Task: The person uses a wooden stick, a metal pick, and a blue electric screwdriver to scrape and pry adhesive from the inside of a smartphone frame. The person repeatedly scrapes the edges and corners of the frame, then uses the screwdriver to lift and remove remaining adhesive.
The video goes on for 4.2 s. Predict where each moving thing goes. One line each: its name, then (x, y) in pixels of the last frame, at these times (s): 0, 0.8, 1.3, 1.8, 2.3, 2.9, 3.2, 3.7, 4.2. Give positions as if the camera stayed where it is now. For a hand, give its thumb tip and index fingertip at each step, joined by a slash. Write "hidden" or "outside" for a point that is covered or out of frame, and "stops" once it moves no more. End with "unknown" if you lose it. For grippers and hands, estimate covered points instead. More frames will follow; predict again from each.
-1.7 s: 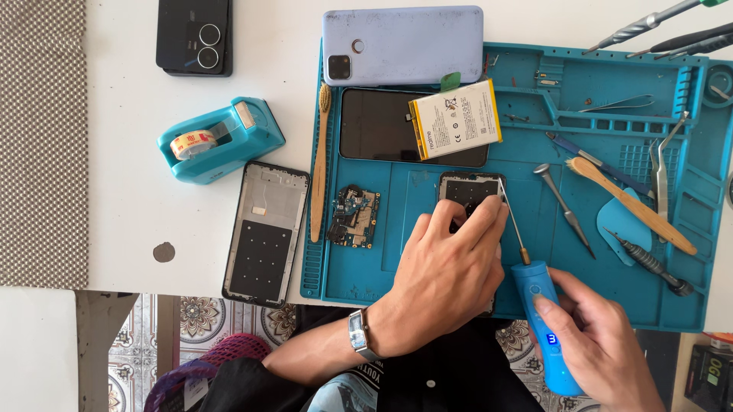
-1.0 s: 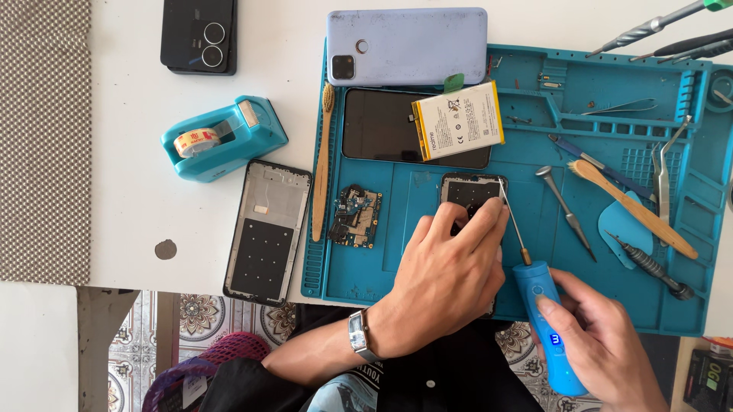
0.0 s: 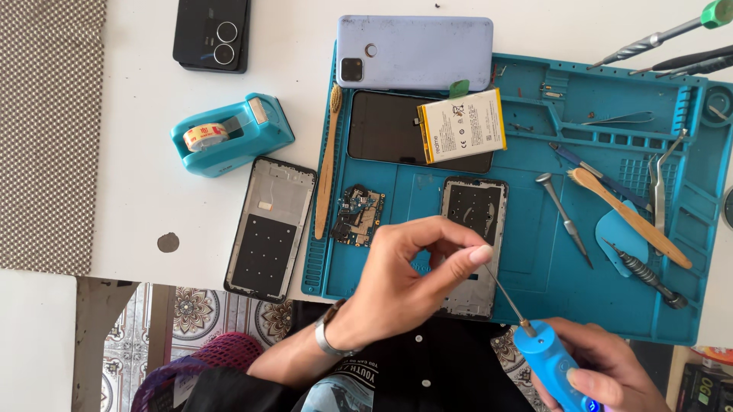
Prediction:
blue electric screwdriver: (554, 366) (573, 310) (552, 285) (555, 287) (544, 344) (497, 352) (497, 352) (491, 349) (490, 345)
gray and black smartphone frame: (470, 248) (470, 248) (470, 248) (466, 263) (466, 249) (453, 228) stops
left hand: (484, 256)/(482, 249) (497, 298)/(438, 205) (502, 331)/(456, 230) (430, 325)/(469, 249) (411, 285)/(477, 263) (505, 276)/(525, 235) stops
right hand: (580, 376)/(527, 325) (578, 308)/(560, 283) (535, 292)/(543, 260) (551, 279)/(537, 258) (538, 350)/(557, 304) (497, 343)/(516, 296) (497, 341)/(518, 297) (490, 340)/(517, 297) (489, 334)/(518, 293)

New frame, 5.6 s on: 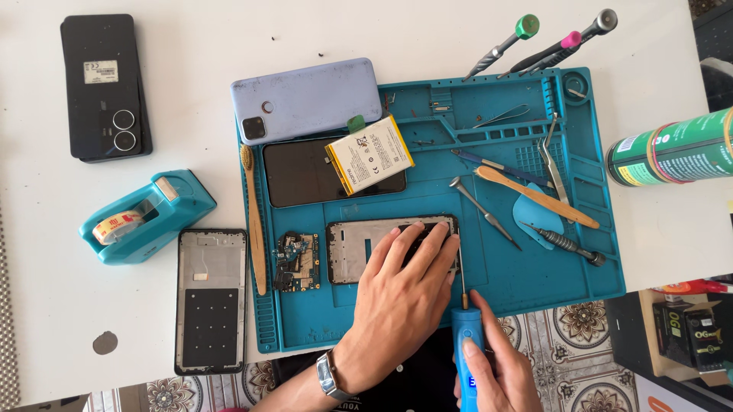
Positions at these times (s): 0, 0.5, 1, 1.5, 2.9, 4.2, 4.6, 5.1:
blue electric screwdriver: (470, 346) (470, 341) (473, 340) (473, 339) (517, 319) (534, 290) (531, 285) (532, 300)
left hand: (449, 276)/(452, 233) (449, 275)/(453, 233) (449, 277)/(452, 232) (451, 279)/(454, 234) (454, 278)/(451, 226) (459, 275)/(454, 226) (457, 274)/(452, 225) (413, 293)/(400, 215)
right hand: (462, 331)/(476, 289) (466, 334)/(476, 285) (468, 332)/(476, 285) (467, 334)/(479, 284) (509, 329)/(514, 273) (537, 312)/(518, 255) (533, 308)/(515, 249) (527, 318)/(525, 259)

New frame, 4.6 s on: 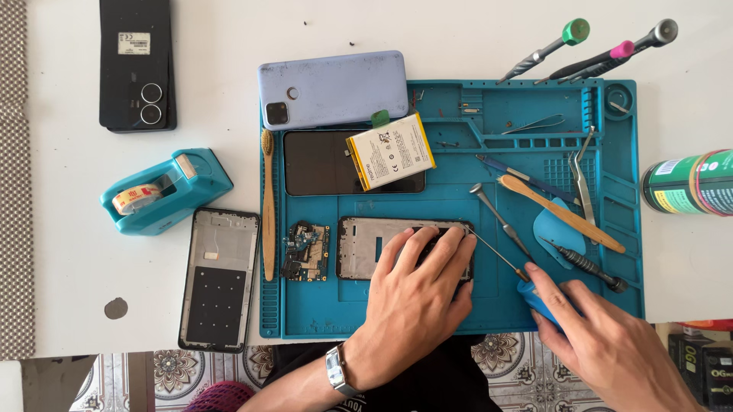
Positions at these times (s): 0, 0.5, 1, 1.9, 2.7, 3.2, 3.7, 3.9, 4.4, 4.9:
blue electric screwdriver: (545, 304) (544, 322) (516, 276) (468, 346) (469, 361) (462, 348) (463, 333) (463, 327) (460, 308) (455, 315)
gray and black smartphone frame: (404, 248) (416, 254) (415, 292) (387, 233) (379, 207) (380, 213) (381, 216) (382, 213) (381, 218) (371, 218)
left hand: (467, 285)/(469, 234) (419, 298)/(415, 218) (397, 328)/(386, 255) (420, 293)/(407, 238) (426, 265)/(390, 208) (424, 263)/(397, 214) (423, 265)/(396, 216) (423, 261)/(398, 216) (423, 260)/(395, 220) (416, 258)/(386, 218)
right hand: (544, 329)/(532, 265) (536, 339)/(542, 277) (486, 276)/(508, 249) (452, 344)/(460, 298) (457, 373)/(462, 305) (457, 357)/(468, 297) (452, 336)/(470, 284) (453, 332)/(472, 282) (448, 308)/(468, 264) (447, 316)/(466, 275)

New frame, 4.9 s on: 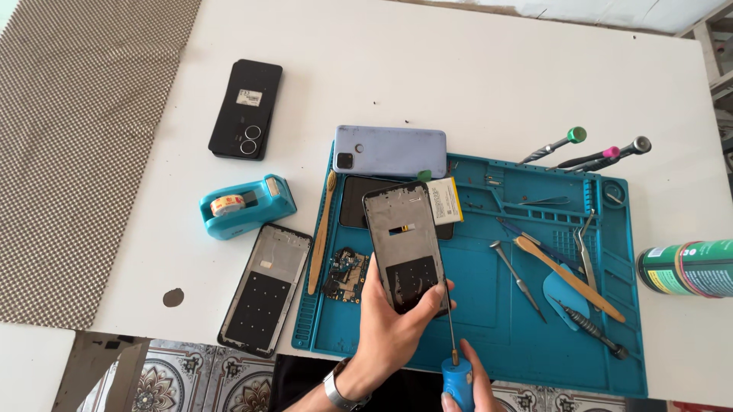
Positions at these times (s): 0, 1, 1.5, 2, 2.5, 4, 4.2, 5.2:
blue electric screwdriver: (458, 385) (459, 388) (459, 383) (469, 380) (488, 373) (500, 370) (501, 370) (502, 359)
left hand: (438, 286)/(417, 252) (437, 283)/(414, 255) (438, 285)/(417, 256) (437, 283)/(418, 250) (436, 284)/(427, 242) (431, 278)/(418, 241) (432, 278)/(419, 242) (435, 275)/(431, 250)
right hand: (449, 384)/(471, 345) (451, 386)/(470, 344) (449, 383)/(474, 337) (461, 383)/(484, 335) (479, 379)/(495, 321) (494, 381)/(504, 322) (494, 380)/(504, 320) (494, 372)/(506, 307)

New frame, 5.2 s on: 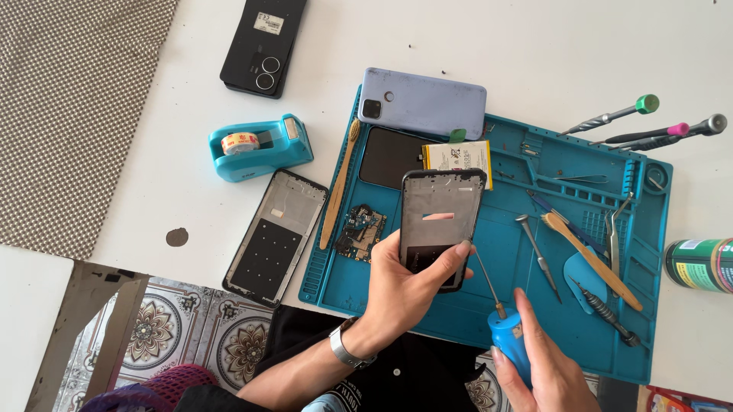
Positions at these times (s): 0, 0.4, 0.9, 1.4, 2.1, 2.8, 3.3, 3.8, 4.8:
blue electric screwdriver: (512, 340) (485, 334) (471, 337) (473, 330) (478, 329) (481, 328) (480, 328) (482, 329) (509, 339)
gray and black smartphone frame: (438, 231) (432, 231) (430, 220) (431, 205) (435, 205) (440, 211) (439, 211) (437, 213) (453, 219)
left hand: (462, 248)/(458, 221) (459, 247)/(455, 225) (462, 235)/(458, 218) (467, 233)/(454, 200) (469, 235)/(463, 210) (473, 241)/(473, 221) (474, 240)/(474, 220) (469, 240)/(467, 220) (471, 249)/(465, 221)
right hand: (501, 351)/(523, 288) (474, 344)/(506, 294) (457, 340)/(499, 295) (459, 338)/(500, 295) (463, 336)/(505, 291) (466, 333)/(507, 286) (467, 333)/(509, 289) (466, 331)/(510, 286) (496, 349)/(525, 292)

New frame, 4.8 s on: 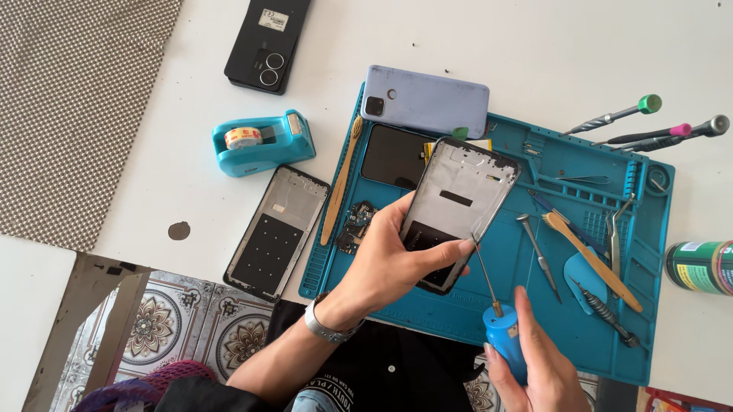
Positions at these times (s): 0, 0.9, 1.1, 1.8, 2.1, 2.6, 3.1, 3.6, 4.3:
blue electric screwdriver: (506, 338) (508, 332) (506, 332) (515, 326) (520, 325) (526, 323) (530, 321) (535, 321) (523, 347)
gray and black smartphone frame: (451, 215) (449, 212) (448, 212) (451, 215) (453, 216) (457, 218) (458, 219) (462, 221) (441, 198)
left hand: (468, 245)/(463, 218) (469, 234)/(463, 216) (472, 232)/(466, 213) (472, 231)/(468, 211) (473, 231)/(470, 214) (474, 235)/(467, 217) (475, 237)/(466, 223) (477, 239)/(469, 223) (461, 229)/(440, 201)
right hand: (493, 347)/(523, 291) (494, 342)/(532, 288) (493, 341)/(531, 287) (499, 338)/(541, 282) (504, 337)/(546, 280) (510, 331)/(553, 275) (515, 333)/(560, 274) (519, 331)/(562, 273) (511, 360)/(543, 301)

